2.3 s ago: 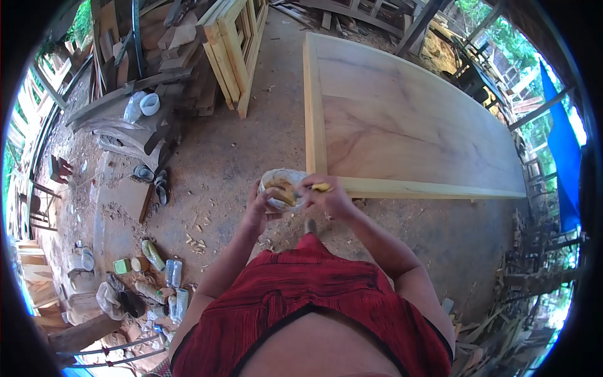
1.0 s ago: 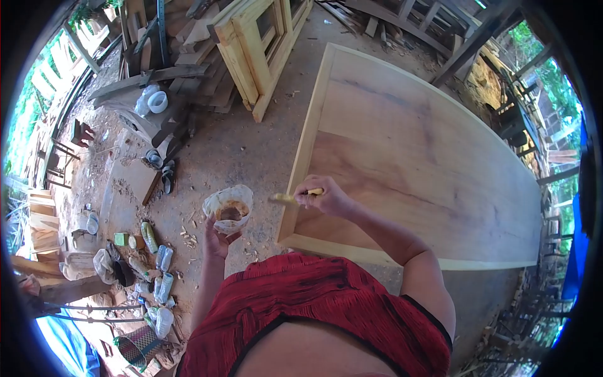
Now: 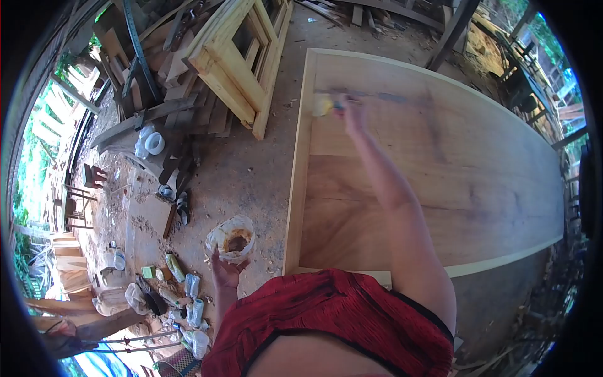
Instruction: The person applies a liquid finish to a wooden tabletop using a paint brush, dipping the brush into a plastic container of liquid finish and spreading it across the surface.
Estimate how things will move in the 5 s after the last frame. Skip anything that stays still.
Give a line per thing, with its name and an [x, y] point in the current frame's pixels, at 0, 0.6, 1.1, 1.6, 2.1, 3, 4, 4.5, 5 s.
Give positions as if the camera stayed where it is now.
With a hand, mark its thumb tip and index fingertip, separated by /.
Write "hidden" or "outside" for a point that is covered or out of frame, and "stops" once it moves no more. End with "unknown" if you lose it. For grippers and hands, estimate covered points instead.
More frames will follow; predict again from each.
yellow-handled paint brush: [334, 105] [375, 151] [324, 205] [333, 270] [214, 289] [293, 294] [346, 270] [369, 291] [213, 260]
white plastic container of finish: [232, 240] [225, 220] [209, 232] [212, 246] [224, 263] [231, 283] [234, 284] [238, 277] [224, 239]
left hand: [212, 250]/[225, 241] [202, 222]/[219, 219] [191, 231]/[204, 225] [195, 242]/[209, 231] [205, 261]/[220, 245] [214, 282]/[224, 264] [214, 284]/[230, 275] [221, 274]/[234, 260] [208, 234]/[223, 222]
right hand: [341, 96]/[340, 98] [369, 159]/[373, 157] [346, 210]/[346, 209] [331, 272]/[338, 272] [225, 297]/[224, 294] [305, 301]/[308, 298] [358, 277]/[361, 274] [362, 295]/[366, 293] [217, 266]/[217, 262]

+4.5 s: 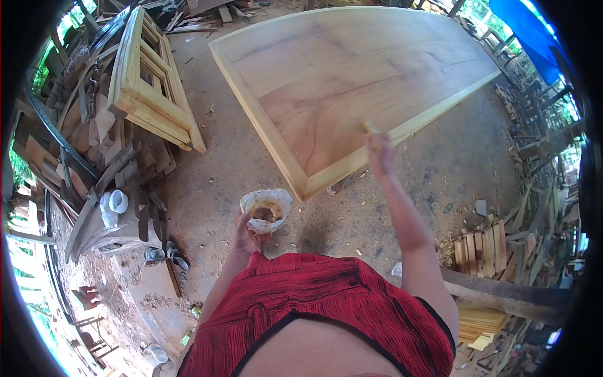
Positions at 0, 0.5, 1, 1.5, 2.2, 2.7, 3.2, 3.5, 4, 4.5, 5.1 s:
yellow-handled paint brush: [370, 131] [234, 177] [208, 154] [271, 165] [239, 96] [228, 70] [263, 159] [249, 184] [202, 103] [238, 175] [201, 113]
white plastic container of finish: [265, 210] [230, 187] [201, 188] [195, 202] [186, 195] [190, 186] [191, 185] [186, 207] [175, 214] [170, 213] [165, 212]
left hand: [248, 212]/[251, 203] [214, 188]/[220, 181] [185, 190]/[193, 184] [180, 202]/[188, 197] [171, 200]/[179, 198] [174, 191]/[185, 190] [176, 188]/[184, 184] [170, 212]/[183, 210] [163, 222]/[172, 220] [156, 222]/[170, 218] [151, 219]/[162, 215]
right hand: [369, 139]/[370, 136] [241, 179]/[239, 175] [214, 156]/[213, 152] [277, 166]/[278, 161] [236, 85]/[238, 85] [233, 71]/[234, 69] [261, 155]/[265, 155] [237, 178]/[243, 179] [199, 109]/[201, 110] [229, 196]/[231, 194] [202, 123]/[204, 121]

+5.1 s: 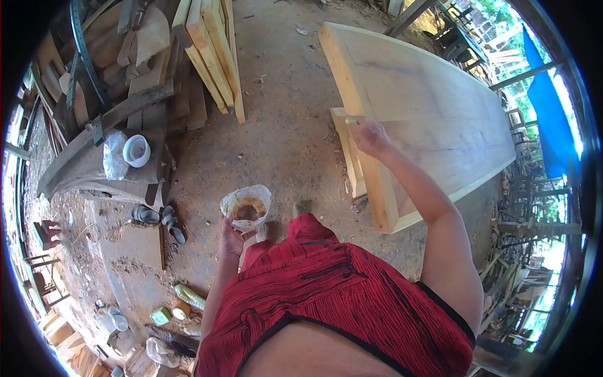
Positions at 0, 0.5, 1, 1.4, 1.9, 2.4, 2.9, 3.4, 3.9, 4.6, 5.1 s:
yellow-handled paint brush: [358, 123] [395, 127] [378, 45] [435, 117] [422, 116] [404, 103] [419, 124] [362, 45] [350, 45] [369, 38] [396, 63]
white plastic container of finish: [246, 207] [277, 142] [294, 98] [324, 81] [322, 77] [320, 76] [329, 74] [323, 68] [322, 61] [286, 68] [292, 66]
left hand: [227, 215]/[232, 207] [260, 141]/[260, 141] [280, 91]/[284, 100] [312, 67]/[312, 80] [313, 62]/[312, 74] [312, 61]/[314, 75] [322, 59]/[324, 73] [315, 53]/[317, 64] [313, 50]/[310, 56] [277, 58]/[274, 65] [282, 57]/[278, 64]
right hand: [355, 135]/[355, 132] [394, 120]/[397, 120] [380, 42]/[380, 43] [445, 116]/[442, 119] [419, 111]/[420, 113] [418, 102]/[416, 106] [416, 116]/[417, 122] [365, 46]/[364, 48] [356, 44]/[356, 46] [367, 33]/[370, 35] [407, 63]/[407, 64]

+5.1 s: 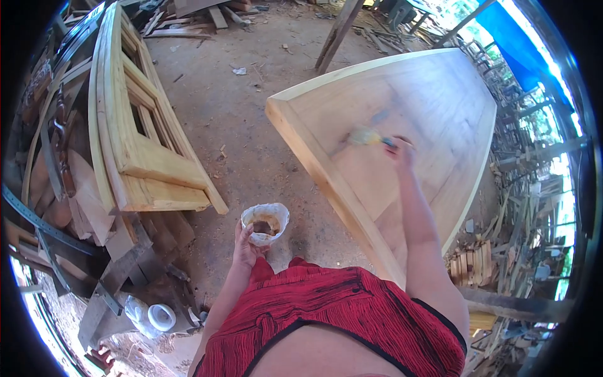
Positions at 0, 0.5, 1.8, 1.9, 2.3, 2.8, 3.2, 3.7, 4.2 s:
yellow-handled paint brush: [380, 140] [427, 158] [402, 186] [372, 181] [313, 205] [282, 208] [245, 124] [305, 205] [273, 159]
white plastic container of finish: [265, 223] [262, 214] [288, 210] [284, 211] [277, 214] [263, 218] [238, 233] [222, 241] [223, 231]
left hand: [251, 227]/[247, 217] [248, 219]/[245, 209] [275, 210]/[272, 200] [272, 211]/[269, 202] [263, 214]/[262, 204] [248, 221]/[245, 211] [224, 237]/[222, 228] [208, 247]/[210, 238] [208, 237]/[210, 227]
right hand: [393, 138]/[393, 136] [425, 152]/[427, 149] [400, 187]/[399, 183] [372, 181]/[370, 175] [319, 211]/[314, 205] [289, 210]/[287, 206] [248, 148]/[247, 145] [294, 232]/[294, 228] [274, 175]/[274, 173]

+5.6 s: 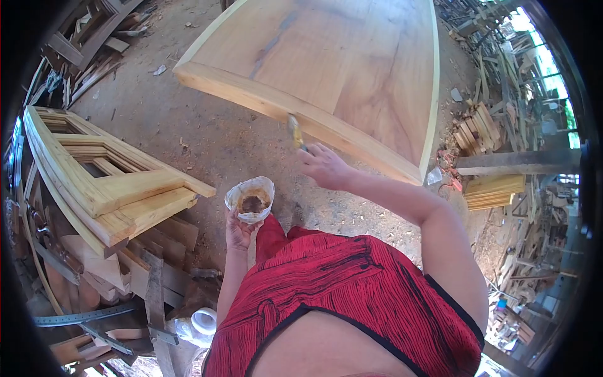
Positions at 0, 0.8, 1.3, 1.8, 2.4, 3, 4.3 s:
yellow-handled paint brush: [301, 141] [336, 156] [349, 142] [368, 81] [207, 36] [325, 4] [295, 10]
white plastic container of finish: [251, 200] [275, 201] [241, 188] [205, 157] [171, 109] [146, 75] [167, 48]
left hand: [232, 208]/[240, 199] [258, 209]/[263, 199] [220, 198]/[230, 189] [186, 165]/[194, 158] [153, 115]/[168, 117] [128, 77]/[141, 81] [150, 44]/[163, 51]
right hand: [313, 173]/[310, 171] [340, 190]/[337, 187] [354, 153]/[351, 150] [363, 72]/[369, 75] [217, 26]/[218, 27] [321, 6]/[323, 4] [290, 15]/[289, 13]

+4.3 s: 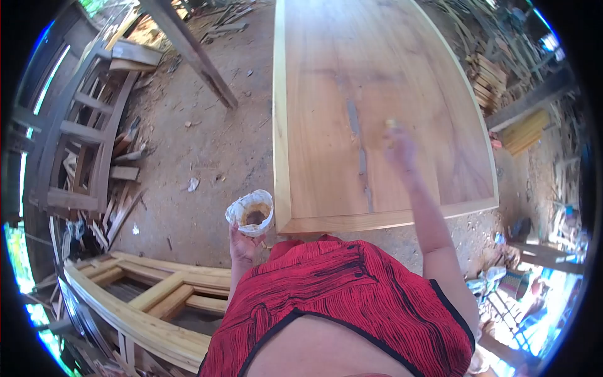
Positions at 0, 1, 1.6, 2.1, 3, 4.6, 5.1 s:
yellow-handled paint brush: [391, 130] [317, 212] [352, 190] [240, 148] [275, 44] [338, 159] [314, 47]
white plastic container of finish: [252, 213] [226, 196] [217, 200] [207, 186] [229, 91] [251, 42] [250, 46]
left hand: [232, 223]/[243, 214] [207, 194]/[221, 193] [199, 199]/[209, 192] [189, 186]/[199, 179] [214, 86]/[222, 88] [241, 33]/[252, 42] [238, 38]/[248, 45]
right hand: [389, 140]/[387, 136] [316, 221]/[317, 218] [357, 186]/[357, 185] [246, 150]/[248, 148] [276, 45]/[278, 45] [348, 155]/[348, 158] [310, 47]/[313, 44]

